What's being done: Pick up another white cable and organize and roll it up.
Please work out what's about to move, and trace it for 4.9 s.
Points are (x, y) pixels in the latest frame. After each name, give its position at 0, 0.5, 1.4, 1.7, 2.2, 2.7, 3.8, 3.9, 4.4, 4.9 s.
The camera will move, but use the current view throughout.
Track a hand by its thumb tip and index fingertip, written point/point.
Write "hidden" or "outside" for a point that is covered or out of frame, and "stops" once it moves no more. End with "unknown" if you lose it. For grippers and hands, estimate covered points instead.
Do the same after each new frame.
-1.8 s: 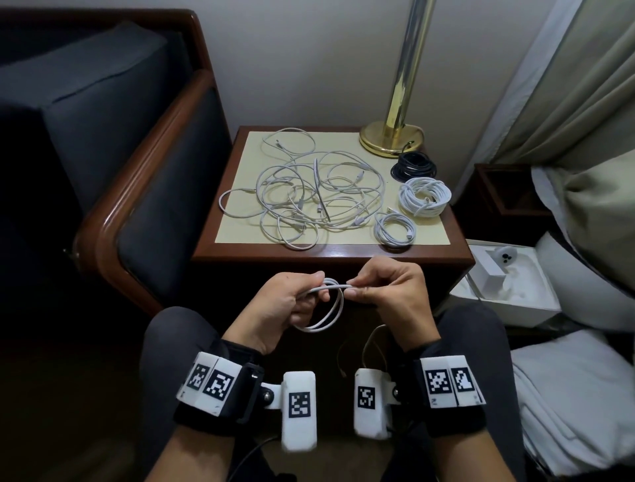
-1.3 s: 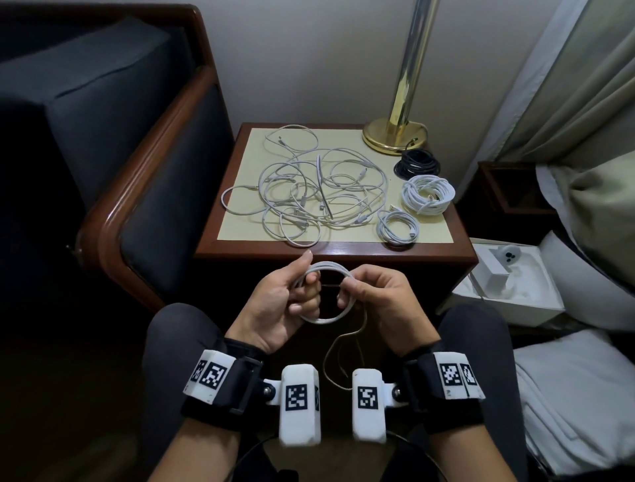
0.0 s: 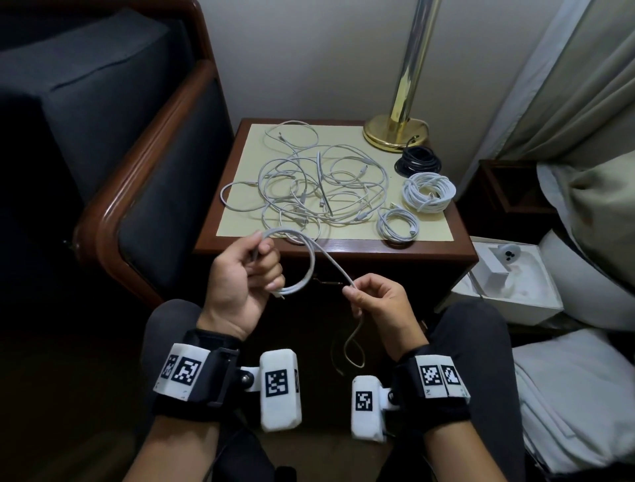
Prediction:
white USB cable: (293, 260) (271, 252) (335, 311) (330, 308) (300, 280) (271, 260) (327, 304) (320, 295) (250, 259) (269, 261)
left hand: (260, 233)/(261, 252) (243, 234)/(263, 234) (330, 276)/(341, 304) (327, 278)/(319, 298) (278, 253)/(262, 279) (246, 238)/(260, 253) (331, 273)/(327, 298) (315, 265)/(310, 287) (223, 230)/(226, 250) (260, 240)/(273, 258)
right hand: (343, 290)/(351, 293) (331, 306)/(340, 318) (339, 277)/(354, 283) (332, 281)/(341, 285) (345, 297)/(360, 300) (331, 311)/(341, 319) (330, 283)/(356, 294) (336, 288)/(357, 296) (346, 301)/(354, 301) (328, 312)/(327, 324)

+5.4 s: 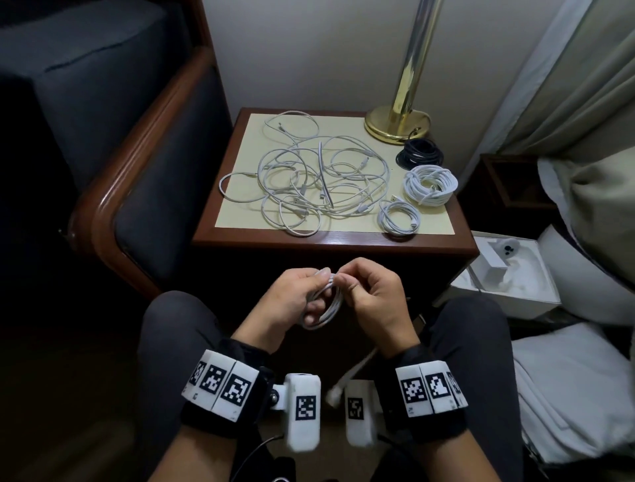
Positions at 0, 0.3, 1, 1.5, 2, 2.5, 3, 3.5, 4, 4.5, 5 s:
white USB cable: (323, 302) (322, 314) (334, 290) (318, 306) (330, 303) (337, 295) (334, 298) (328, 295) (299, 268) (319, 273) (334, 275)
left hand: (328, 270)/(329, 294) (332, 280)/(325, 301) (322, 267)/(325, 287) (311, 266)/(299, 293) (318, 258)/(310, 291) (326, 257)/(320, 287) (319, 263)/(325, 288) (311, 254)/(319, 276) (272, 238)/(284, 260) (294, 246)/(305, 262) (308, 249)/(315, 271)
right hand: (335, 275)/(338, 280) (323, 300)/(326, 281) (350, 278)/(357, 295) (358, 283)/(360, 286) (344, 288)/(344, 288) (343, 293)/(346, 295) (347, 298)/(344, 291) (333, 312)/(337, 295) (341, 291)/(344, 292) (334, 301)/(333, 299) (338, 291)/(337, 292)

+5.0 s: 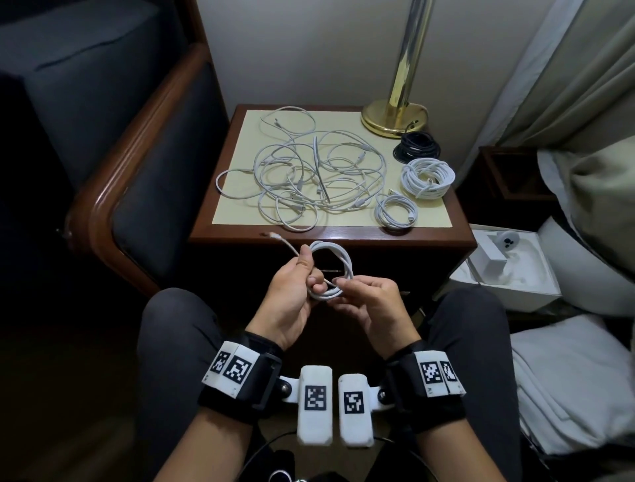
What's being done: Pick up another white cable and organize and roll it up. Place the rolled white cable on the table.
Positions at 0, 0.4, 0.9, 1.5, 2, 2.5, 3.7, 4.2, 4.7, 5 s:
white USB cable: (330, 269) (338, 273) (331, 276) (328, 298) (320, 302) (327, 323) (339, 283) (398, 207) (400, 168) (387, 172)
tangle of white cables: (303, 173) (303, 173) (303, 173) (303, 173) (303, 173) (303, 173) (303, 173) (303, 173) (299, 170) (278, 171)
left hand: (304, 244)/(311, 266) (315, 249)/(323, 270) (309, 249)/(323, 269) (316, 272)/(326, 285) (315, 268)/(317, 295) (328, 277)/(327, 304) (323, 232)/(325, 248) (348, 214)/(355, 195) (355, 193)/(350, 185) (323, 185)/(322, 176)
right hand: (335, 285)/(333, 286) (343, 284)/(335, 285) (334, 289)/(327, 292) (327, 287)/(329, 272) (321, 293)/(330, 291) (333, 287)/(334, 290) (348, 275)/(352, 272) (407, 194)/(414, 193) (405, 156)/(411, 149) (403, 157)/(398, 158)

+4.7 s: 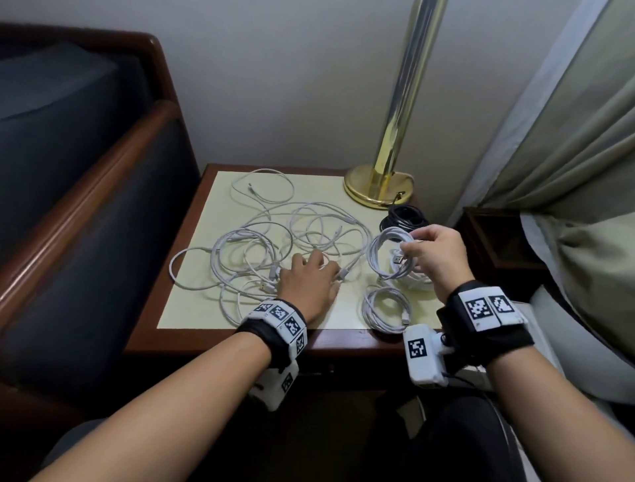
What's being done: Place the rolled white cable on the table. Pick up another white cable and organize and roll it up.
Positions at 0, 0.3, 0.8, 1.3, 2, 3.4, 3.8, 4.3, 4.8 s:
white USB cable: (391, 253) (376, 256) (366, 260) stops
white charging cable: hidden hidden (316, 229) (319, 148) hidden (312, 322) (299, 351) (301, 387) (300, 438)
tangle of white cables: (273, 252) (248, 254) (232, 253) (247, 278) stops
left hand: (339, 282)/(332, 269) (302, 271)/(301, 259) (303, 235)/(305, 235) (294, 173)/(295, 179) (141, 17)/(170, 72) (179, 274)/(175, 327) (214, 279)/(253, 285) (307, 332)/(330, 373) (318, 394)/(319, 422)
right hand: (397, 247)/(404, 240) (394, 246)/(389, 247) (379, 249)/(375, 238) (353, 135)/(345, 153) unknown

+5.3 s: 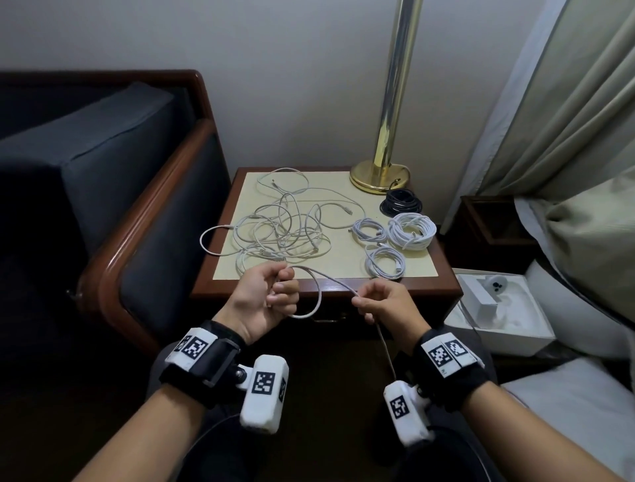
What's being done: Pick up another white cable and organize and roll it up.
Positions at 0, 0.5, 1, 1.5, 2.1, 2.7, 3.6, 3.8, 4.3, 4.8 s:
white charging cable: (308, 288) (276, 274) (296, 322) (290, 345) (287, 362) (250, 294) (279, 341) (287, 356) (292, 355) (294, 357)
left hand: (287, 266)/(281, 275) (253, 257)/(262, 264) (291, 280)/(305, 295) (294, 310)/(297, 334) (285, 324)/(290, 347) (220, 281)/(217, 294) (278, 314)/(286, 338) (288, 322)/(291, 348) (288, 320)/(288, 346) (284, 322)/(274, 345)
right hand: (352, 300)/(359, 301) (330, 317)/(339, 323) (313, 322)/(319, 341) (306, 318)/(313, 318) (292, 325)/(301, 330) (325, 328)/(335, 332) (286, 334)/(290, 356) (296, 325)/(297, 339) (304, 334)/(305, 351) (319, 330)/(322, 331)

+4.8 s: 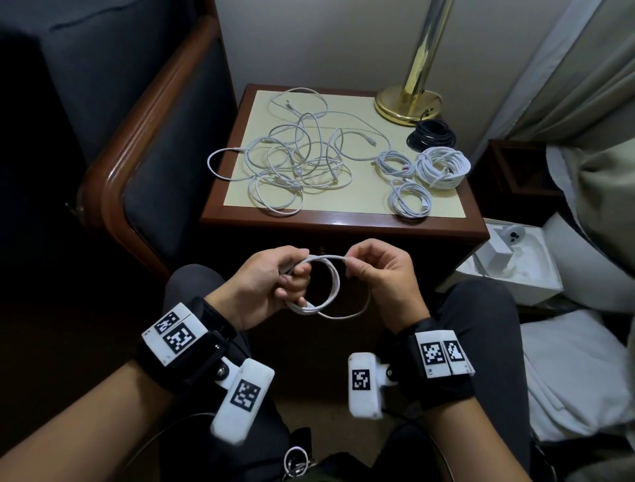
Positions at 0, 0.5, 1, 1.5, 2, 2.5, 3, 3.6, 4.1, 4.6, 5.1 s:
white charging cable: (317, 285) (322, 277) (330, 266) (319, 259) (315, 247) (323, 240) (344, 250) (363, 266) (353, 282) (345, 309) (340, 312)
left hand: (307, 250)/(299, 271) (309, 239)/(299, 262) (307, 241)/(315, 269) (295, 226)/(299, 256) (287, 220)/(295, 246) (297, 216)/(304, 239) (324, 229)/(336, 251) (335, 257)/(358, 272) (331, 258)/(345, 281) (345, 276)/(351, 300) (336, 279)/(346, 305)
right hand: (344, 261)/(348, 261) (333, 269)/(333, 273) (341, 267)/(341, 270) (328, 281)/(332, 265) (356, 243)/(352, 260) (361, 251)/(364, 258) (358, 264)/(357, 275) (373, 270)/(372, 276) (357, 286)/(366, 276) (353, 287)/(353, 282) (351, 291)/(355, 291)

